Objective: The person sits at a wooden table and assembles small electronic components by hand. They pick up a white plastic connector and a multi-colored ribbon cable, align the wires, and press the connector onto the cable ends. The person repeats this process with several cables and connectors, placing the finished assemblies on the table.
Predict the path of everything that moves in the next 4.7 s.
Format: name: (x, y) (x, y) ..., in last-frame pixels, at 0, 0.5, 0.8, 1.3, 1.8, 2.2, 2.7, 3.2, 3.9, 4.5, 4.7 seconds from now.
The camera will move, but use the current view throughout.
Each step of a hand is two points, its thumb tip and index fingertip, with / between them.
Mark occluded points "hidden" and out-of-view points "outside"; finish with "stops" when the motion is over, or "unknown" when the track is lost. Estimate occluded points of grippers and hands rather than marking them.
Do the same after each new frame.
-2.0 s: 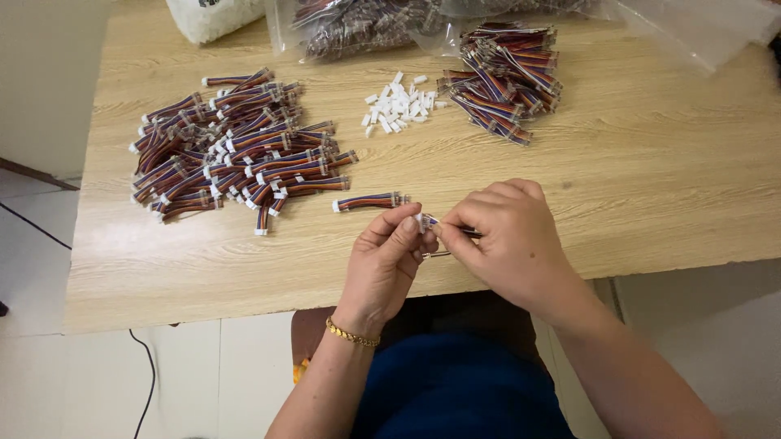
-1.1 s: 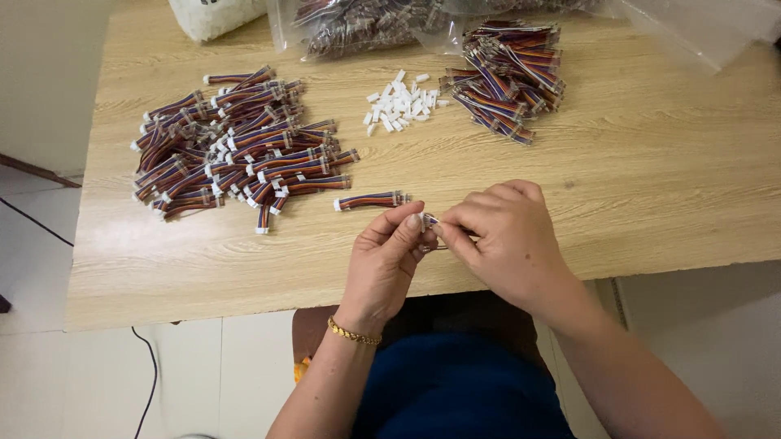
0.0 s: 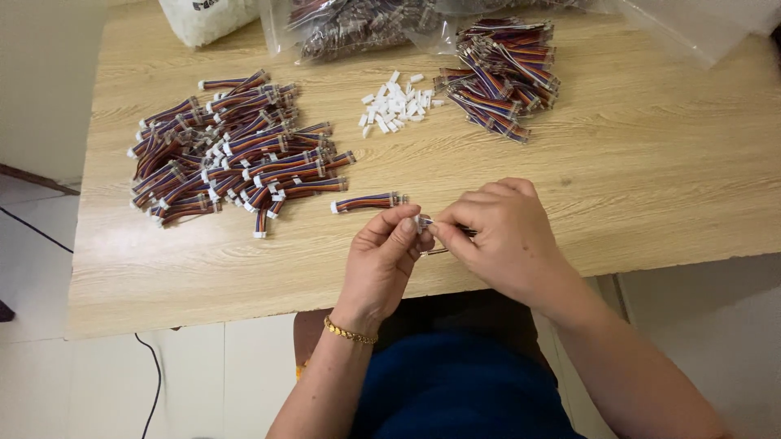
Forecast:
white plastic connector: (417, 223) (414, 219) (416, 219) (418, 219) (419, 219) (420, 227) (419, 227) (428, 228) stops
left hand: (409, 222)/(416, 208) (408, 220)/(416, 206) (412, 219)/(419, 209) (412, 220)/(421, 210) (415, 220)/(421, 209) (417, 228)/(418, 213) (416, 228)/(418, 215) (424, 231)/(429, 221) (430, 233)/(434, 222) stops
right hand: (438, 224)/(446, 234) (434, 219)/(443, 232) (437, 214)/(443, 226) (435, 220)/(447, 231) (435, 223)/(447, 231) (437, 230)/(448, 236) (435, 230)/(441, 240) (442, 233)/(449, 240) (451, 234)/(458, 241) stops

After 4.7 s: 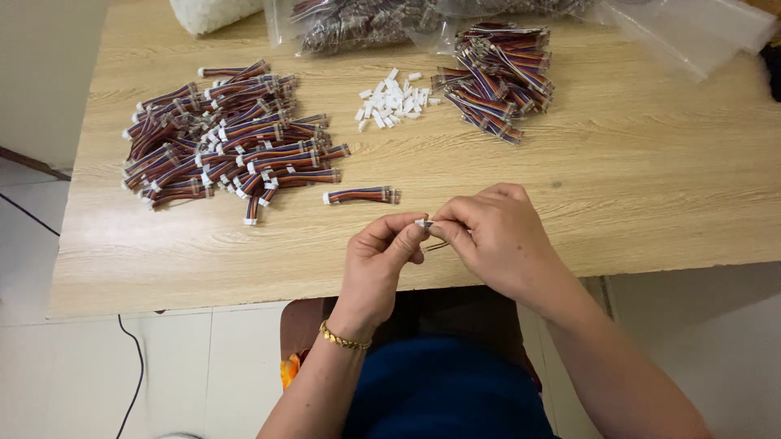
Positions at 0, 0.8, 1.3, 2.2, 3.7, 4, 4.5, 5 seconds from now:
multi-colored ribbon cable: (447, 228) (445, 231) (448, 227) (441, 224) (448, 211) (456, 211) (452, 220) (436, 225)
white plastic connector: (421, 224) (423, 227) (419, 222) (419, 216) (414, 194) (425, 194) (423, 207) (409, 217)
left hand: (420, 224)/(424, 215) (423, 227)/(425, 219) (416, 219)/(422, 213) (419, 216)/(423, 209) (421, 213)/(425, 211) (410, 216)/(421, 217) (395, 203)/(404, 200) (403, 214)/(410, 210)
right hand: (438, 223)/(444, 232) (437, 229)/(449, 235) (436, 225)/(441, 235) (432, 217)/(435, 223) (434, 220)/(435, 219) (439, 219)/(442, 223) (436, 230)/(439, 233) (433, 249)/(435, 253)

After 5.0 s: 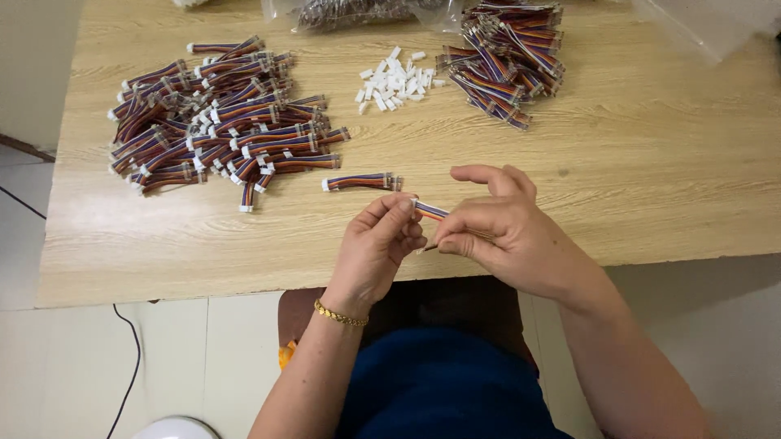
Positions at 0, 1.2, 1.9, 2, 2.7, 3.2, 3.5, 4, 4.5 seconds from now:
left hand: (407, 203)/(414, 199) (414, 214)/(427, 202) (417, 217)/(421, 204) (416, 217)/(420, 203) (411, 219)/(423, 207) stops
right hand: (439, 242)/(442, 246) (449, 227)/(458, 232) (447, 222)/(457, 232) (446, 223)/(456, 231) (440, 224)/(452, 232) (441, 218)/(449, 227) (438, 220)/(443, 226) (435, 217)/(442, 224) (426, 216)/(433, 224)

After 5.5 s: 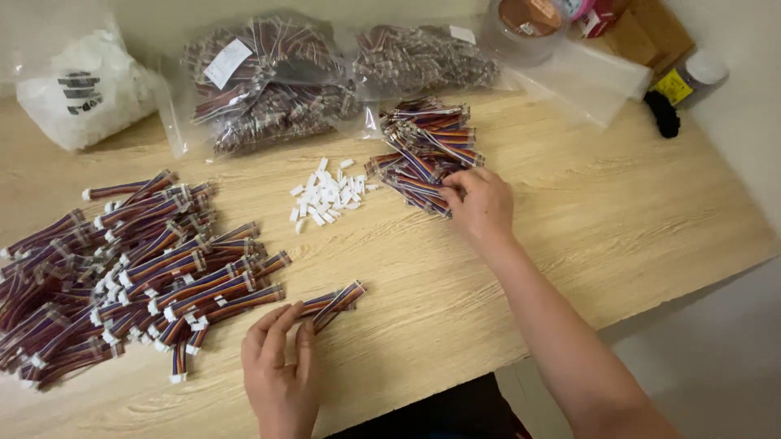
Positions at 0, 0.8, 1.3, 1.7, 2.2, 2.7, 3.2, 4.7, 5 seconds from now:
multi-colored ribbon cable: (430, 195) (408, 327) (411, 339) (422, 339) (437, 331) (411, 340) (403, 346) (426, 343) (420, 326)
left hand: (307, 326)/(298, 306) (392, 336)/(389, 330) (408, 357)/(419, 355) (409, 361)/(423, 353) (410, 366)/(416, 375) (399, 351)/(402, 354) (397, 357)/(396, 352) (390, 350)/(399, 316) (379, 333)/(383, 295)
right hand: (443, 189)/(446, 185) (417, 307)/(403, 295) (415, 344)/(405, 321) (430, 320)/(432, 326) (463, 293)/(462, 300) (415, 343)/(412, 321) (410, 345)/(416, 350) (411, 330)/(409, 343) (406, 317)/(405, 331)

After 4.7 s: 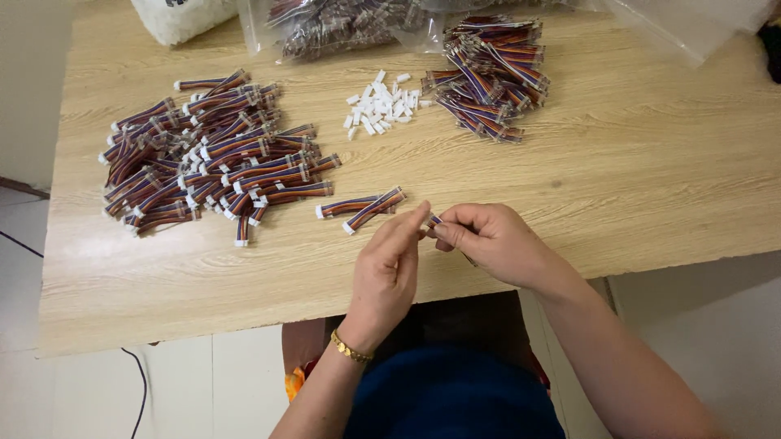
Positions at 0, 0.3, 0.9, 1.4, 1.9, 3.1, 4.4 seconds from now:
multi-colored ribbon cable: (450, 237) (448, 228) (444, 188) (456, 200) (449, 262) (443, 268) (442, 267)
white plastic connector: (351, 133) (351, 133) (351, 131) (369, 174) (394, 240) (408, 254) (408, 260)
left hand: (415, 236)/(428, 203) (408, 221)/(416, 185) (361, 143)/(350, 136) (374, 135)/(367, 135) (391, 243)/(399, 229) (400, 258)/(410, 234) (402, 264)/(409, 242)
right hand: (438, 227)/(435, 239) (435, 218)/(433, 231) (431, 173)/(427, 187) (441, 188)/(439, 203) (430, 243)/(427, 261) (437, 271)/(440, 285) (434, 274)/(441, 281)

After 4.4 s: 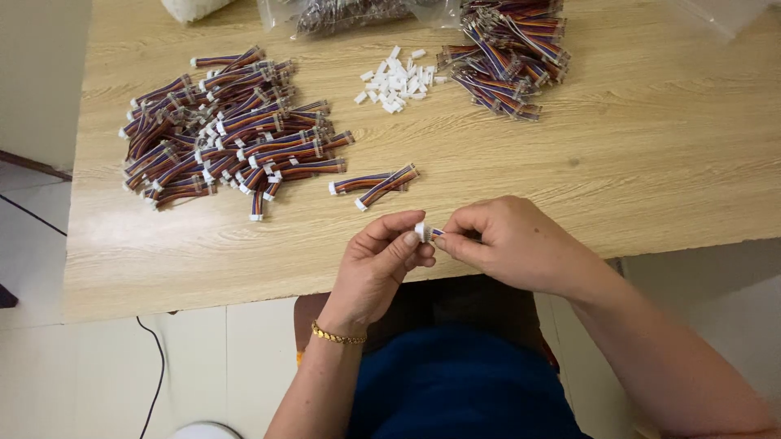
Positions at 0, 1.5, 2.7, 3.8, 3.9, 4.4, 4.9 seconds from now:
multi-colored ribbon cable: (454, 239) (450, 237) (446, 235) (442, 228) (441, 228) (442, 226) (435, 225)
left hand: (414, 236)/(421, 215) (409, 238)/(417, 217) (409, 234)/(417, 213) (407, 225)/(412, 205) stops
right hand: (446, 245)/(452, 253) (440, 242)/(450, 252) (440, 240)/(446, 254) (436, 235)/(442, 246) (436, 235)/(443, 248) (437, 230)/(443, 245) (430, 228)/(448, 242)

